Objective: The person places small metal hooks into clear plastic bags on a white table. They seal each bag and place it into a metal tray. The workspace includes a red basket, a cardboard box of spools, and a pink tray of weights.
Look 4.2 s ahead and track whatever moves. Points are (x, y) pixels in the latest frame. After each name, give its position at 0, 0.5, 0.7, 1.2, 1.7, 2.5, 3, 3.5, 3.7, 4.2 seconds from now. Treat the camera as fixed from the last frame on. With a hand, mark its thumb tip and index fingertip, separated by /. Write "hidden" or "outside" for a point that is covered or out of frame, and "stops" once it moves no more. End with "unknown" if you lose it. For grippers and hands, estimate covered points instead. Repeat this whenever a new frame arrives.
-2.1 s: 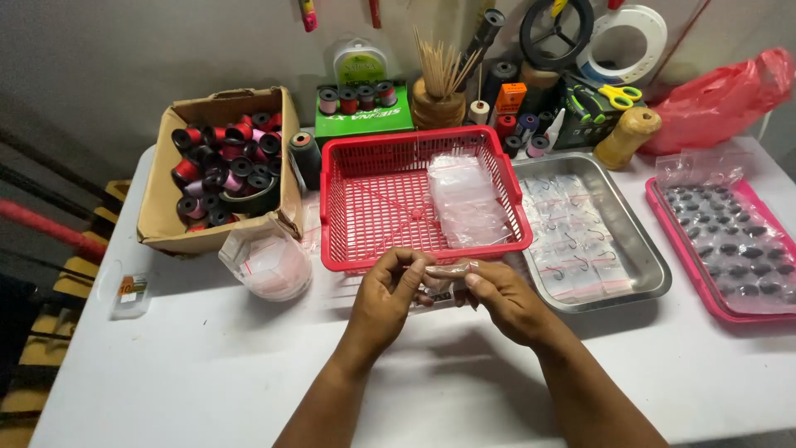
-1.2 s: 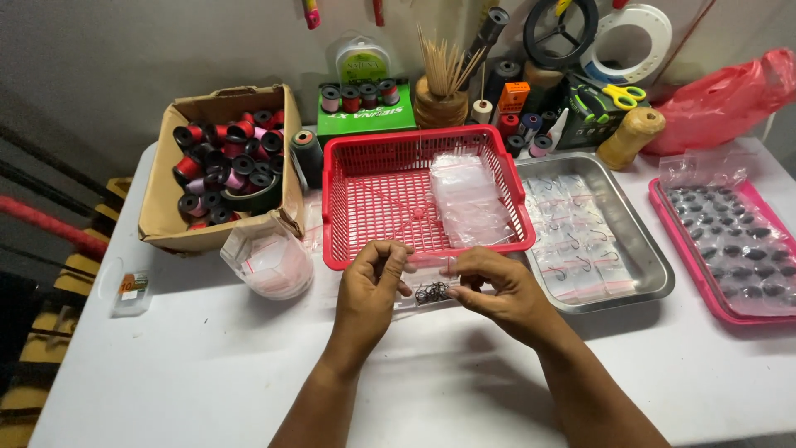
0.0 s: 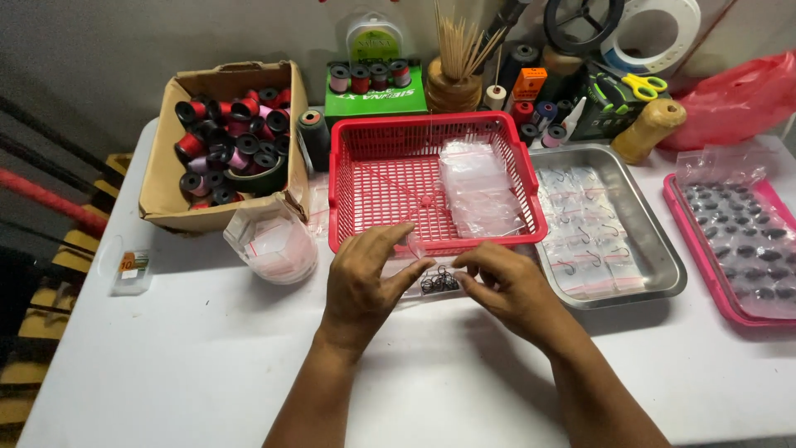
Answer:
small clear zip bag with red stripe: (413, 249) (417, 253) (420, 252) (420, 252) (420, 251) (416, 250) (417, 250) (420, 252) (425, 258) (439, 269)
left hand: (430, 261)/(414, 224) (440, 266)/(423, 229) (440, 266)/(423, 228) (436, 267)/(423, 230) (437, 266)/(424, 230) (434, 265)/(421, 229) (433, 265)/(420, 228) (436, 267)/(423, 232) (443, 272)/(432, 237) (459, 282)/(448, 248)
right hand: (458, 277)/(453, 269) (451, 284)/(457, 278) (453, 284)/(458, 279) (449, 283)/(448, 274) (454, 281)/(446, 269) (447, 283)/(436, 275) (446, 282)/(431, 276) (454, 272)/(446, 262) (470, 259)/(465, 254) (468, 264)/(465, 266)

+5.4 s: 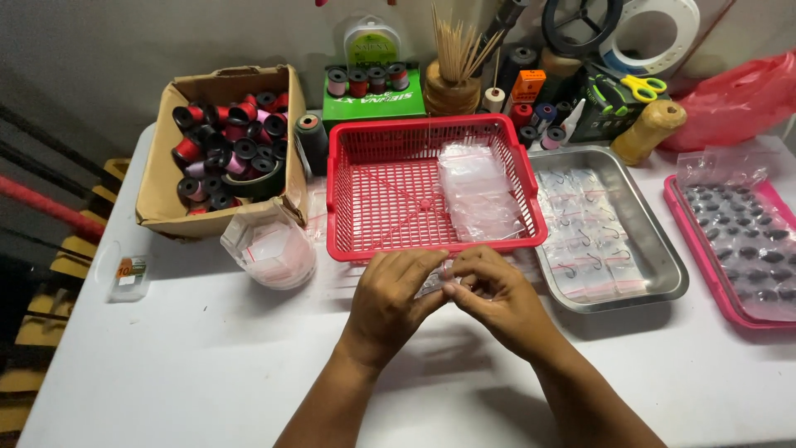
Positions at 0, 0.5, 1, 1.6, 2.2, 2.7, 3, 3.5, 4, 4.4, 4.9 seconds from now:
small clear zip bag with red stripe: (438, 276) (453, 269) (458, 269) (458, 271) (453, 262) (452, 268) (453, 269) stops
left hand: (458, 287)/(448, 256) (436, 264)/(416, 222) (453, 280)/(454, 269) (450, 279)/(448, 261) (457, 278)/(447, 256) (441, 266)/(445, 258) (444, 265)/(447, 259) (447, 268)/(454, 261) (448, 271)/(454, 263) (452, 275)/(461, 267) (444, 270)/(451, 264)
right hand: (443, 288)/(441, 278) (477, 273)/(467, 268) (479, 270)/(471, 265) (477, 271)/(469, 266) (479, 261)/(475, 253) (466, 265)/(462, 256) (470, 263)/(466, 256) (467, 267)/(464, 262) (461, 275)/(461, 258) (460, 276)/(461, 271) (470, 271)/(475, 268)

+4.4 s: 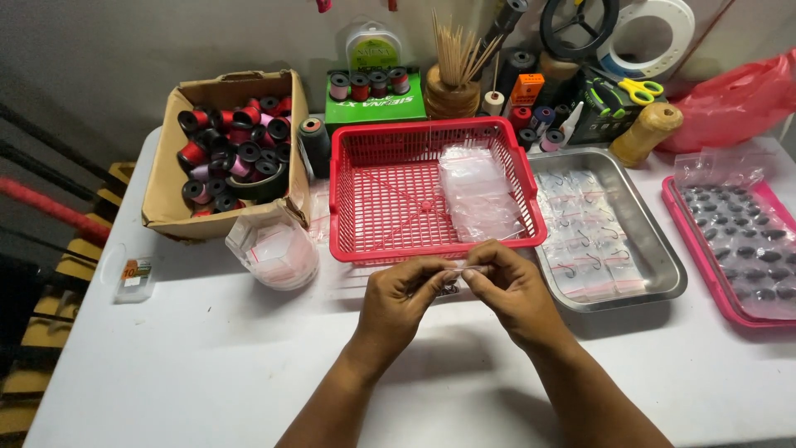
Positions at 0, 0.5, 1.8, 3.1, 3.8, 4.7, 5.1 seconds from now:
small clear zip bag with red stripe: (456, 271) (457, 272) (459, 275) (457, 271) (461, 283) (620, 302) (502, 282)
left hand: (453, 272)/(462, 264) (444, 267)/(451, 262) (457, 274)/(457, 273) (444, 279)/(441, 281) (458, 300)/(451, 303) (436, 276)/(435, 278) (441, 281)/(440, 281)
right hand: (460, 274)/(461, 269) (471, 269)/(475, 266) (458, 280)/(458, 272) (473, 276)/(469, 275) (473, 278)/(478, 283) (597, 271)/(592, 284) (494, 274)/(492, 279)

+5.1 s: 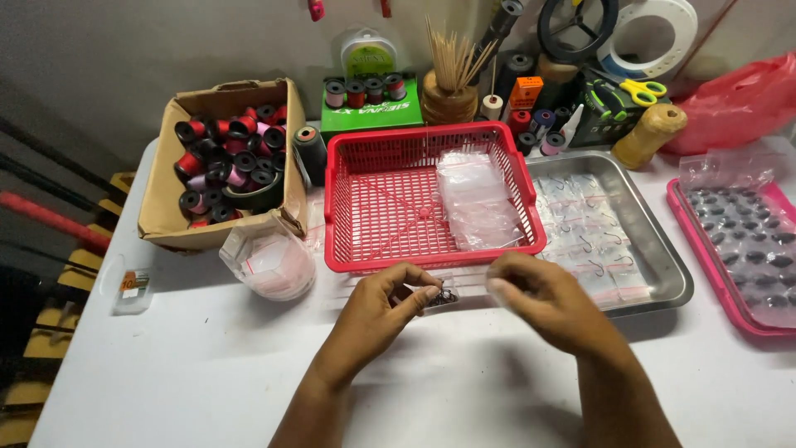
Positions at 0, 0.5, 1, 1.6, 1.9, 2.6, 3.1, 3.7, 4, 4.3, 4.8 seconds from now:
small clear zip bag with red stripe: (500, 291) (453, 338) (631, 257) (596, 202) (581, 209) (579, 220) (579, 228) hidden hidden hidden hidden
left hand: (437, 292)/(437, 291) (439, 290)/(440, 291) (453, 303)/(454, 302) (456, 305)/(453, 304) (455, 307)/(454, 305) (462, 316)/(457, 313) (452, 342)/(451, 338) (273, 250)/(276, 249) (270, 263)/(259, 246) (272, 257)/(258, 244) (259, 241)/(257, 240)
right hand: (491, 283)/(489, 289) (464, 338)/(460, 337) (629, 265)/(627, 259) (597, 191)/(598, 191) (587, 205)/(590, 203) (582, 224)/(581, 219) (585, 224)/(586, 217) (426, 311)/(416, 313) (431, 312)/(422, 311) (436, 309)/(428, 304) (438, 303)/(430, 298)

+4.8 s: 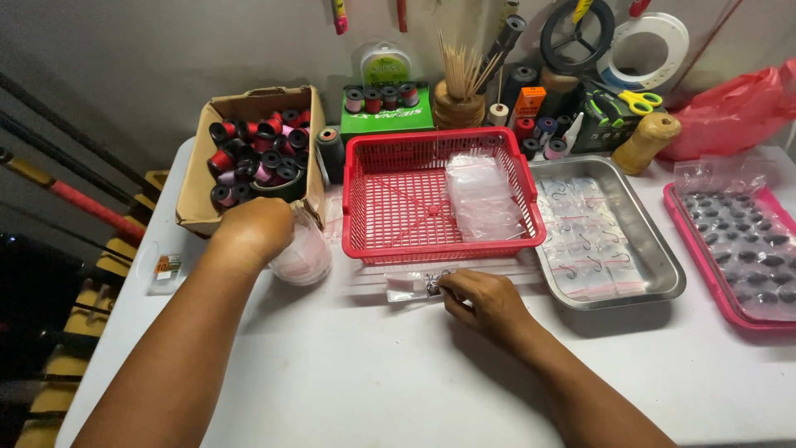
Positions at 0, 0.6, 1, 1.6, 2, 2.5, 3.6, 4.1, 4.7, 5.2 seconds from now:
small clear zip bag with red stripe: hidden hidden (267, 217) (434, 237) (449, 235) (448, 253) (451, 259) (457, 254) (461, 251) (452, 260)
left hand: (282, 231)/(280, 231) (269, 216)/(273, 227) (258, 208)/(261, 205) (434, 238)/(431, 238) (441, 236)/(439, 234) (439, 247)/(439, 248) (444, 256)/(443, 252) (447, 255)/(448, 262) (448, 259)/(444, 279) (433, 251)/(436, 263)
right hand: (444, 291)/(437, 285) (445, 286)/(443, 280) (447, 283)/(444, 278) (453, 238)/(449, 229) (467, 236)/(463, 231) (466, 248)/(461, 245) (459, 259)/(467, 261) (470, 256)/(446, 269) (474, 256)/(443, 249) (462, 263)/(434, 262)

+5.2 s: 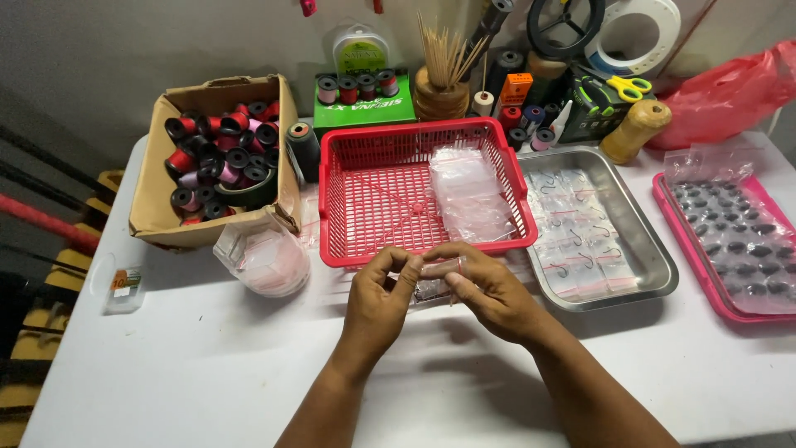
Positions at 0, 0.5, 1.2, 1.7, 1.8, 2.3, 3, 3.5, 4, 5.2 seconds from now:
small clear zip bag with red stripe: (440, 269) (430, 267) (454, 257) (466, 259) (474, 244) (477, 245) (474, 242) (478, 248) (471, 247) (431, 266)
left hand: (420, 259)/(423, 271) (402, 254)/(403, 254) (453, 309)/(419, 234) (450, 301)/(414, 232) (450, 301)/(416, 232) (448, 301)/(414, 234) (449, 300)/(414, 233) (448, 301)/(414, 233) (451, 299)/(412, 233) (433, 279)/(415, 248)
right hand: (451, 272)/(421, 271) (443, 279)/(429, 287) (454, 266)/(443, 269) (482, 244)/(451, 268) (468, 258)/(447, 247) (470, 255)/(449, 243) (460, 264)/(448, 240) (462, 263)/(450, 244) (461, 260)/(444, 247) (467, 249)/(456, 260)

